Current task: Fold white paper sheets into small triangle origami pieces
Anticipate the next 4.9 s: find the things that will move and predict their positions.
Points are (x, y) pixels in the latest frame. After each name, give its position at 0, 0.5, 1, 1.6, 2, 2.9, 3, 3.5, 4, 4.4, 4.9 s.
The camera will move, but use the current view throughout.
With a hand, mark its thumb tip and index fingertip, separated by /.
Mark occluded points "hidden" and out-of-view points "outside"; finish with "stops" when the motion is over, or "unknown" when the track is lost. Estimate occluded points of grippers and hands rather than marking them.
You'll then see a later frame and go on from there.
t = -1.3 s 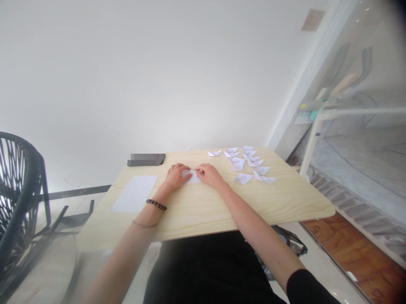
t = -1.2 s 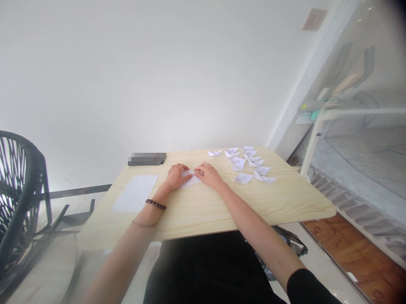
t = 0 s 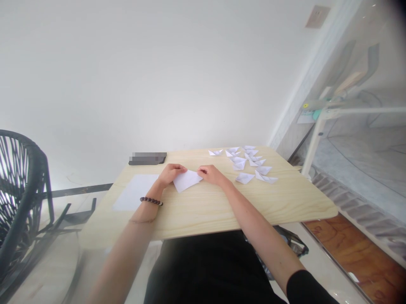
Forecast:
partly folded white paper: (187, 180) (188, 183) (187, 183) (187, 183) (188, 182) (191, 177) (191, 178) (193, 178) (193, 170) (193, 167) (196, 167)
left hand: (186, 170)/(186, 173) (189, 173)/(188, 176) (190, 174)/(189, 176) (188, 171)/(186, 179) (192, 175)/(192, 175) (184, 170)/(190, 170) (183, 172)/(190, 171) (185, 173)/(190, 171) (184, 173)/(191, 169) (189, 173)/(192, 170) (194, 177)/(196, 174)
right hand: (200, 173)/(199, 177) (197, 175)/(200, 180) (197, 174)/(202, 179) (196, 172)/(202, 177) (197, 169)/(200, 175) (200, 167)/(202, 172) (200, 167)/(201, 171) (202, 169)/(200, 168) (194, 175)/(193, 174) (199, 170)/(198, 173) (203, 167)/(205, 169)

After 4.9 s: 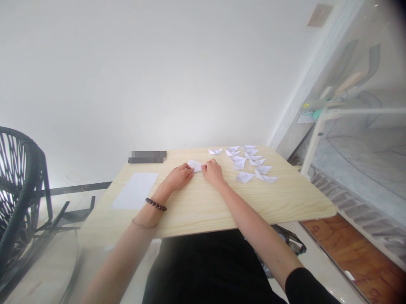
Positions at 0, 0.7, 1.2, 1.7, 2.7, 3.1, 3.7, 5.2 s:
right hand: (203, 166)/(205, 168) (203, 167)/(207, 166) (203, 167)/(208, 165) (203, 167)/(207, 165) (205, 170)/(204, 167) (200, 172)/(198, 169) (197, 170)/(194, 171) (198, 170)/(199, 171)

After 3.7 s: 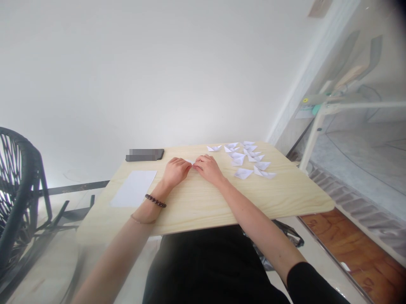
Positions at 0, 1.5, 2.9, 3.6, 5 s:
left hand: (190, 167)/(191, 168) (188, 168)/(188, 169) (198, 176)/(201, 170) stops
right hand: (195, 167)/(193, 168) (197, 167)/(197, 168) (203, 164)/(202, 162) (201, 165)/(203, 161) (208, 162)/(205, 160)

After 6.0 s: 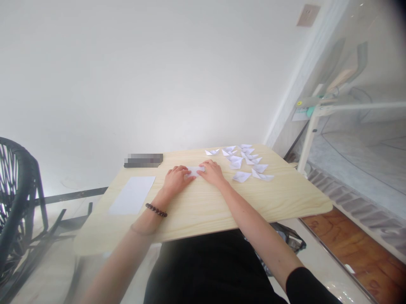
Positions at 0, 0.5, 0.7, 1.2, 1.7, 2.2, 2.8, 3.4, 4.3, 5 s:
left hand: (195, 177)/(192, 174) (194, 176)/(191, 174) (192, 176)/(192, 174) (192, 176)/(192, 173) (191, 174)/(189, 172) (189, 173)/(189, 175) (189, 172)/(188, 175) (187, 172)/(187, 173) (190, 174)/(186, 174) (192, 174)/(187, 173)

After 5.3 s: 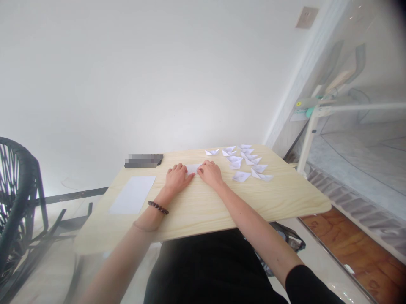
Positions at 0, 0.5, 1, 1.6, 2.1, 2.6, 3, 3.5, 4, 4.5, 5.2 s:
left hand: (193, 174)/(187, 173) (194, 174)/(187, 173) (193, 173)/(187, 173) (188, 173)/(186, 165) (190, 174)/(186, 166) (190, 175)/(186, 164) (189, 174)/(189, 165) (188, 172)/(189, 172) (188, 173)/(189, 172) (186, 172)/(189, 172) (185, 170)/(186, 170)
right hand: (199, 169)/(199, 171) (200, 168)/(199, 170) (202, 167)/(201, 169) (196, 171)/(199, 164) (195, 172)/(197, 163) (196, 173)/(196, 162) (197, 172)/(195, 164) (196, 173)/(193, 169) (198, 173)/(195, 171) (197, 172)/(193, 170) (198, 169)/(197, 170)

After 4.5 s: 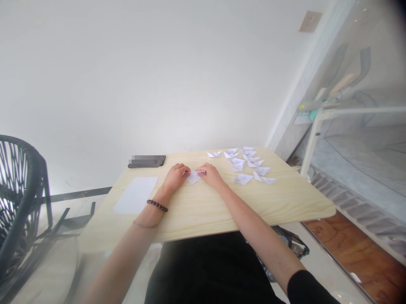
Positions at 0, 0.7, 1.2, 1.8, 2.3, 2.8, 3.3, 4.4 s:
left hand: (189, 174)/(191, 173) (187, 172)/(189, 172) (187, 173)/(189, 173) (184, 175)/(191, 172) (187, 175)/(191, 174) (186, 178)/(190, 177) (185, 175)/(184, 179) (188, 174)/(189, 171)

